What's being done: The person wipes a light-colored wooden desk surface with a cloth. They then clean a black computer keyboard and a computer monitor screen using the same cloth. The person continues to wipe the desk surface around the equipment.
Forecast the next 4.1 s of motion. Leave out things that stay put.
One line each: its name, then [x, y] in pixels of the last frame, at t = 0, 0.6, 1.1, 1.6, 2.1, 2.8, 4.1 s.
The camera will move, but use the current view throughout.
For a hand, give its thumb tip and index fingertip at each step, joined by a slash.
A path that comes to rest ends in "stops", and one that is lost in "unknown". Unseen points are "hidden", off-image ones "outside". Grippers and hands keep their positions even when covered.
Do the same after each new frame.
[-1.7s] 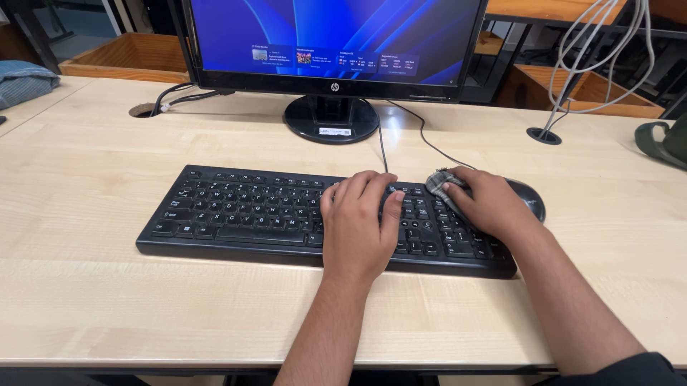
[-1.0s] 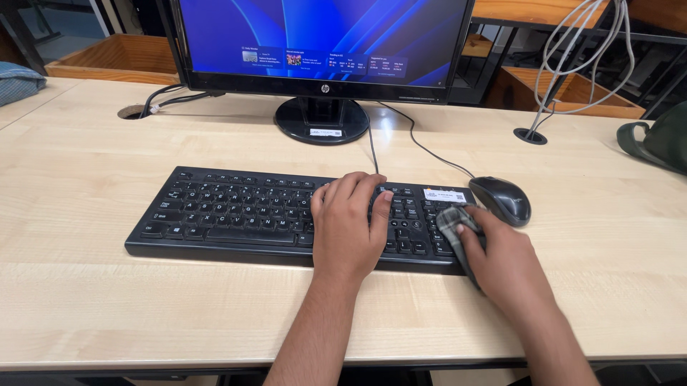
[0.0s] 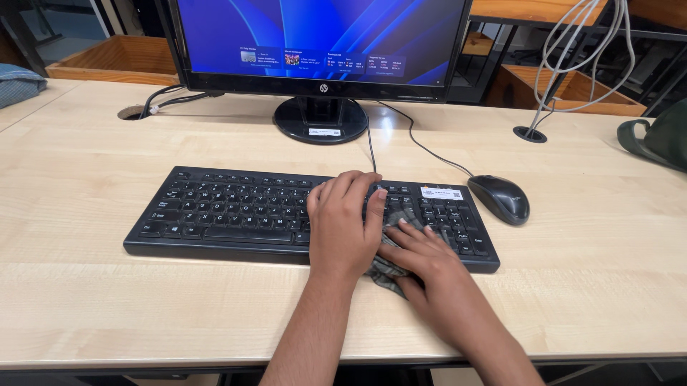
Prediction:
grey plaid cloth: [401, 249] [454, 254] [454, 230] [458, 247] [446, 237] [454, 247] [440, 235]
right hand: [396, 275]/[375, 243] [455, 274]/[448, 237] [450, 237]/[454, 217] [452, 258]/[453, 234] [439, 249]/[439, 223] [450, 258]/[450, 231] [439, 247]/[438, 221]

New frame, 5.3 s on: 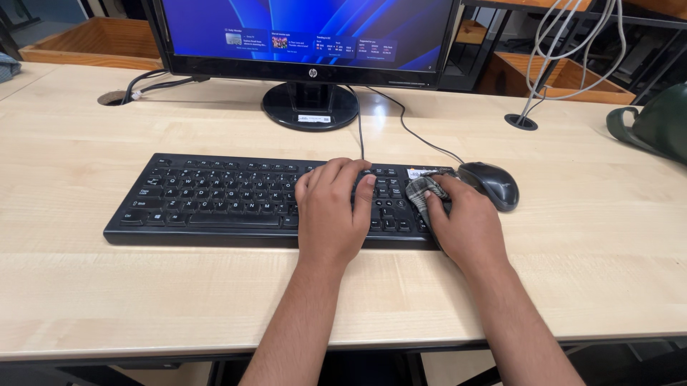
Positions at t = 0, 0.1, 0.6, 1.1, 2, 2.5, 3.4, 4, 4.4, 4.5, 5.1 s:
grey plaid cloth: [426, 195] [426, 195] [428, 194] [428, 194] [403, 205] [404, 203] [401, 204] [400, 201] [401, 202] [410, 197] [414, 197]
right hand: [430, 194]/[435, 179] [430, 193]/[435, 179] [433, 194]/[437, 179] [433, 194]/[437, 181] [403, 212]/[402, 193] [404, 212]/[403, 193] [402, 210]/[401, 191] [402, 211]/[401, 192] [404, 207]/[404, 189] [413, 201]/[414, 184] [413, 202]/[415, 183]

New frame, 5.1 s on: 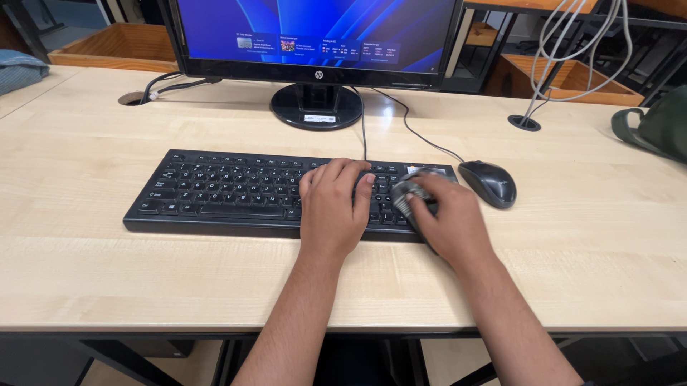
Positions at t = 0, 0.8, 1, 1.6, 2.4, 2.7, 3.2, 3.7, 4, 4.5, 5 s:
grey plaid cloth: [411, 192] [419, 191] [413, 192] [455, 218] [467, 235] [449, 199] [385, 165] [366, 171] [398, 179] [387, 213] [309, 240]
left hand: [368, 173]/[367, 168] [368, 172]/[367, 167] [369, 173]/[367, 168] [369, 173]/[368, 169] [369, 175]/[368, 169] [368, 174]/[367, 170] [368, 172]/[362, 153] [363, 168]/[351, 140] [363, 168]/[354, 145] [341, 166]/[334, 149] [160, 196]/[149, 178]
right hand: [410, 196]/[412, 179] [420, 192]/[424, 180] [413, 195]/[417, 180] [450, 224]/[454, 206] [465, 237]/[477, 221] [449, 194]/[463, 182] [379, 166]/[383, 156] [362, 176]/[362, 157] [393, 183]/[400, 169] [375, 225]/[376, 201] [294, 267]/[290, 238]

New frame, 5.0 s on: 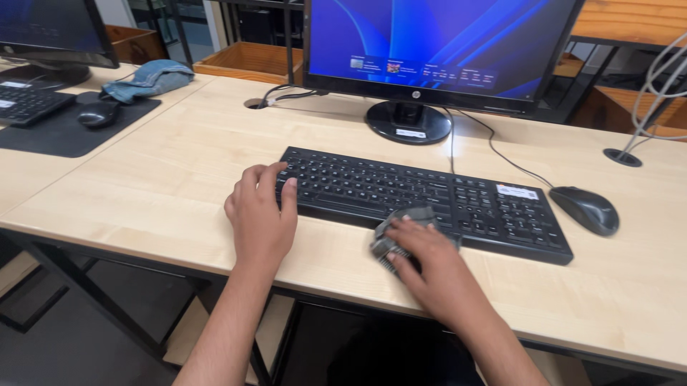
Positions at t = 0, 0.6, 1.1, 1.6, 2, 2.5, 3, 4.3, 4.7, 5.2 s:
grey plaid cloth: [406, 236] [292, 216] [292, 222] [312, 251] [322, 253] [327, 254] [361, 267] [488, 295] [527, 302] [542, 306]
left hand: [291, 183]/[282, 168] [242, 181]/[244, 170] [240, 183]/[241, 173] [256, 185]/[250, 174] [273, 189]/[267, 177] [302, 198]/[291, 178] [336, 215]/[325, 196] [450, 260]/[440, 223] [453, 258]/[443, 223] [454, 264]/[464, 230]
right hand: [391, 257]/[388, 232] [265, 254]/[262, 224] [264, 254]/[262, 227] [293, 294]/[288, 252] [298, 295]/[300, 243] [305, 301]/[305, 249] [350, 318]/[339, 272] [465, 338]/[462, 285] [510, 343]/[510, 298] [519, 344]/[519, 289]

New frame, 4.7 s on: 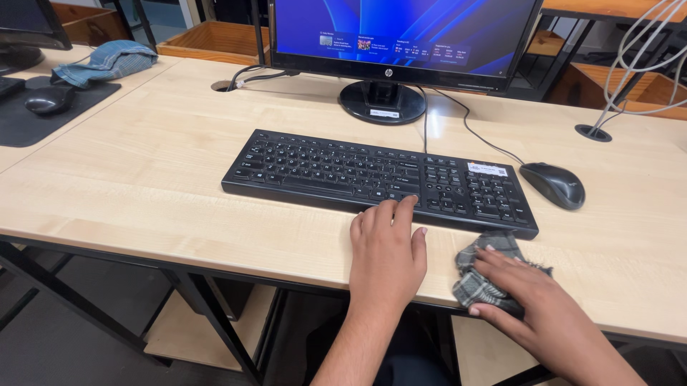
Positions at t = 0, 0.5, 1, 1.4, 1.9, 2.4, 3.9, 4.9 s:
grey plaid cloth: [494, 272] [507, 275] [544, 280] [590, 275] [582, 269] [565, 259] [413, 242] [335, 240]
left hand: [420, 231]/[409, 197] [421, 238]/[431, 204] [474, 252]/[486, 222] [505, 258]/[520, 232] [520, 259]/[516, 230] [517, 257]/[514, 229] [317, 209]/[299, 180] [268, 201]/[252, 179]
right hand: [477, 312]/[479, 269] [484, 312]/[487, 260] [521, 312]/[523, 269] [570, 297]/[573, 266] [564, 289]/[563, 259] [541, 277]/[546, 248] [387, 264]/[394, 232] [319, 274]/[316, 239]

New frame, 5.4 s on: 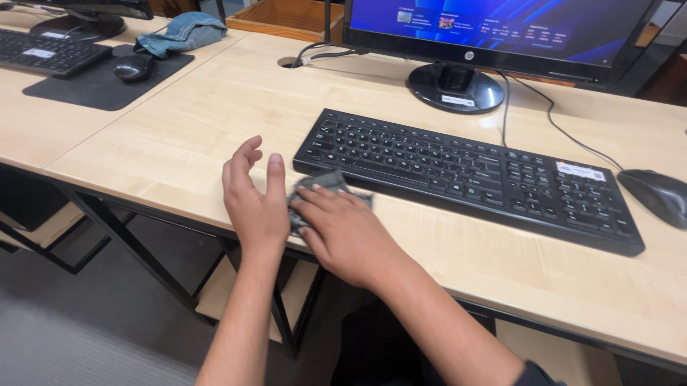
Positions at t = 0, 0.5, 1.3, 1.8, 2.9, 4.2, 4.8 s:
grey plaid cloth: [322, 198] [308, 180] [475, 248] [563, 259] [571, 267] [360, 217] [285, 182]
left hand: [276, 158]/[259, 141] [285, 161]/[261, 141] [379, 206]/[371, 174] [448, 221]/[431, 186] [446, 234]/[425, 197] [266, 186]/[239, 148] [244, 159]/[217, 131]
right hand: [305, 230]/[296, 200] [283, 210]/[276, 188] [457, 277]/[453, 245] [535, 270]/[543, 248] [567, 256]/[568, 240] [341, 245]/[339, 215] [265, 210]/[266, 188]

